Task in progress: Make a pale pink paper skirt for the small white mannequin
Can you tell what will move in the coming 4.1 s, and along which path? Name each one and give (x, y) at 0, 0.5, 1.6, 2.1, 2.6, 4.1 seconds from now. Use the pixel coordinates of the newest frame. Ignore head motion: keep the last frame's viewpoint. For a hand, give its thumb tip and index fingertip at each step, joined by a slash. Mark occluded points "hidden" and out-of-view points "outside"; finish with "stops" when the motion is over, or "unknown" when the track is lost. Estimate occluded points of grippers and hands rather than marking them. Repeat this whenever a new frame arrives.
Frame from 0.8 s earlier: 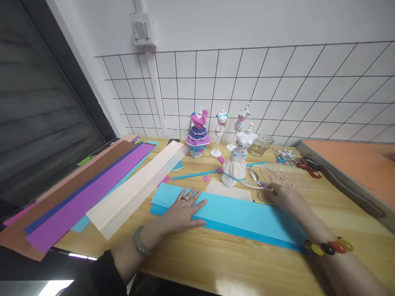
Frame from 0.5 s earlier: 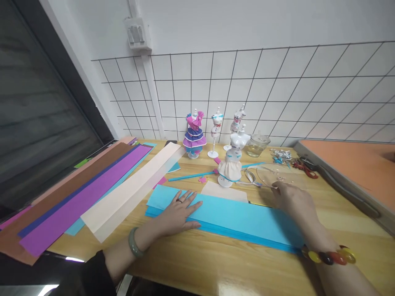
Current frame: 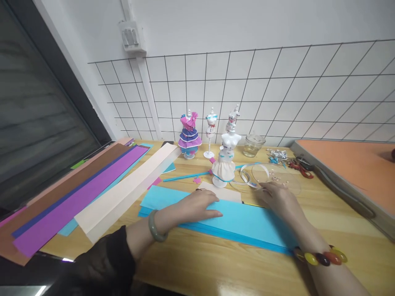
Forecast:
roll of white double-sided tape with loose strip: (251, 176) (247, 178) (239, 178) (240, 176) (238, 174) (202, 137)
left hand: (223, 217)/(221, 205) (237, 207)/(236, 211) (228, 179)/(236, 187) (237, 194)/(240, 193) (231, 188)/(238, 192) (209, 162)/(213, 152)
right hand: (261, 191)/(257, 188) (243, 193)/(237, 193) (245, 204)/(235, 195) (246, 204)/(239, 193) (265, 192)/(268, 174) (254, 199)/(250, 201)

